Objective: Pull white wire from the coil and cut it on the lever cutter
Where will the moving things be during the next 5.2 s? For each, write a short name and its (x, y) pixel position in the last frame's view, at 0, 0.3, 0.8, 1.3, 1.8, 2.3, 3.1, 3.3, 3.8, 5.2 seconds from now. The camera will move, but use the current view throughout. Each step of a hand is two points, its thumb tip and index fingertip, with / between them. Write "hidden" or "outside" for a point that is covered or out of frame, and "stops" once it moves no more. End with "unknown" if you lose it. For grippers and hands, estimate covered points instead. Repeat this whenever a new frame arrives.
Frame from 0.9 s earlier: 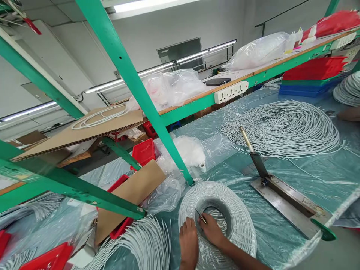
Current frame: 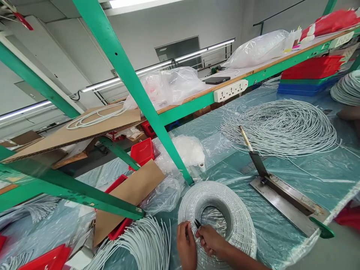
small black snips: (199, 226) (197, 223) (197, 222) (200, 217) (198, 226) (197, 222) (197, 219) (197, 221) (198, 223) hidden
left hand: (189, 225)/(191, 224) (189, 225)/(191, 224) (190, 224)/(192, 216) (187, 223)/(192, 217) (185, 226)/(191, 220) (185, 229)/(192, 220) (188, 226)/(193, 220) (189, 219)/(194, 220) (188, 215)/(193, 218) (189, 216)/(193, 221)
right hand: (201, 232)/(197, 236) (196, 228)/(195, 232) (196, 221)/(196, 227) (198, 223)/(196, 225) (196, 235)/(194, 237) (194, 227)/(194, 232) (194, 223)/(192, 227) (193, 224)/(193, 229) (200, 217)/(195, 229) unknown

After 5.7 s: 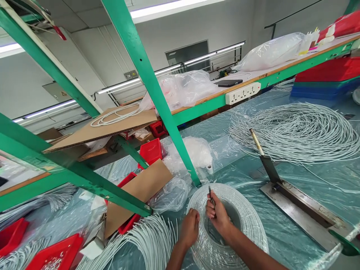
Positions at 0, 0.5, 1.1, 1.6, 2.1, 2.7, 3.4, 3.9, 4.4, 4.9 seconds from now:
small black snips: (211, 198) (205, 225) (205, 221) (205, 221) (205, 220) (211, 217) (206, 220) (206, 220) (205, 218) (216, 208)
left hand: (197, 215)/(200, 220) (197, 215)/(199, 220) (198, 215)/(200, 220) (197, 219)/(202, 215) (197, 215)/(201, 216) (198, 211)/(202, 214) stops
right hand: (211, 190)/(210, 200) (206, 218)/(205, 227) (206, 216)/(204, 224) (205, 215)/(203, 223) (203, 211)/(204, 225) (211, 212)/(210, 221) (206, 215)/(206, 223) (206, 215)/(206, 224) (205, 213)/(205, 222) (215, 200)/(213, 210)

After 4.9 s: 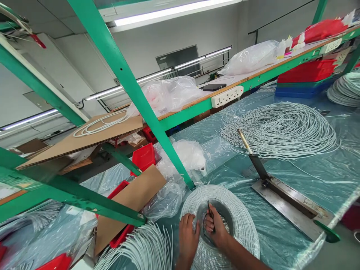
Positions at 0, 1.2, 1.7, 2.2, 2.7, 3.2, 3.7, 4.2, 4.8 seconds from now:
small black snips: (210, 211) (203, 216) (203, 216) (205, 218) (201, 222) (202, 218) (211, 212) (207, 217) (204, 219)
left hand: (194, 219)/(197, 217) (192, 216)/(194, 209) (193, 213)/(195, 208) (194, 212)/(197, 212) (193, 212)/(198, 212) (193, 212)/(198, 214) (194, 211)/(197, 214) (193, 210)/(197, 202) (197, 207)/(198, 209)
right hand: (209, 202)/(207, 213) (205, 219)/(202, 218) (204, 217)/(201, 217) (205, 214)/(203, 225) (203, 218)/(201, 225) (205, 213)/(200, 220) (211, 210)/(207, 216) (209, 213)/(207, 221) (206, 215)/(204, 223)

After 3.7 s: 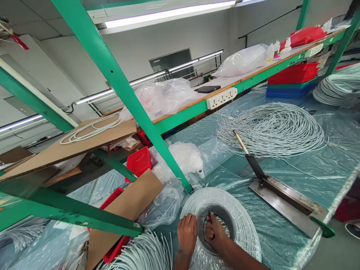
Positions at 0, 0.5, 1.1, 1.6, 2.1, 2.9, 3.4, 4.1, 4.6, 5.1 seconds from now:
small black snips: (210, 218) (206, 223) (204, 226) (201, 225) (205, 224) (203, 223) (202, 220) (207, 221) (217, 218) (224, 217)
left hand: (192, 217)/(196, 220) (192, 216)/(196, 208) (195, 213)/(197, 214) (195, 213)/(197, 214) (193, 217)/(198, 211) (194, 213)/(197, 215) (195, 214)/(198, 219) (194, 212)/(198, 210) (208, 229)/(201, 219) (213, 222)/(204, 215)
right hand: (210, 215)/(207, 222) (208, 218)/(206, 227) (205, 220)/(203, 229) (203, 222)/(201, 228) (207, 220)/(204, 228) (204, 218)/(203, 225) (203, 215)/(202, 222) (209, 217)/(207, 223) (215, 208)/(214, 221) (218, 207)/(222, 221)

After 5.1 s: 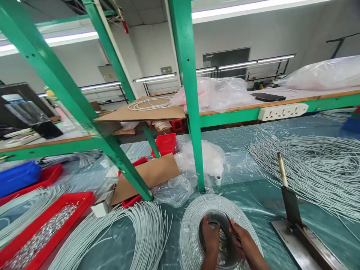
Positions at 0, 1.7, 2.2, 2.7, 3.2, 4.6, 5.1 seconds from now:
left hand: (216, 226)/(209, 215) (217, 236)/(217, 225) (216, 237)/(217, 227) (215, 236)/(217, 226) (218, 235)/(216, 226) stops
right hand: (231, 217)/(229, 231) (214, 222)/(222, 227) (219, 224)/(225, 226) (214, 222)/(221, 225) (216, 225)/(222, 228) (220, 221)/(225, 228) (216, 222)/(224, 226)

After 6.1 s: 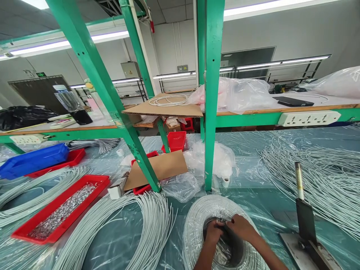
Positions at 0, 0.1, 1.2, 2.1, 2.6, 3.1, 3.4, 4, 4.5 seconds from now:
right hand: (229, 220)/(232, 225) (228, 220)/(230, 224) (224, 222)/(228, 232) (230, 221)/(232, 226) (230, 222)/(232, 228) (230, 221)/(235, 233) (243, 226)/(245, 238) (237, 230)/(240, 243) (233, 226)/(232, 233)

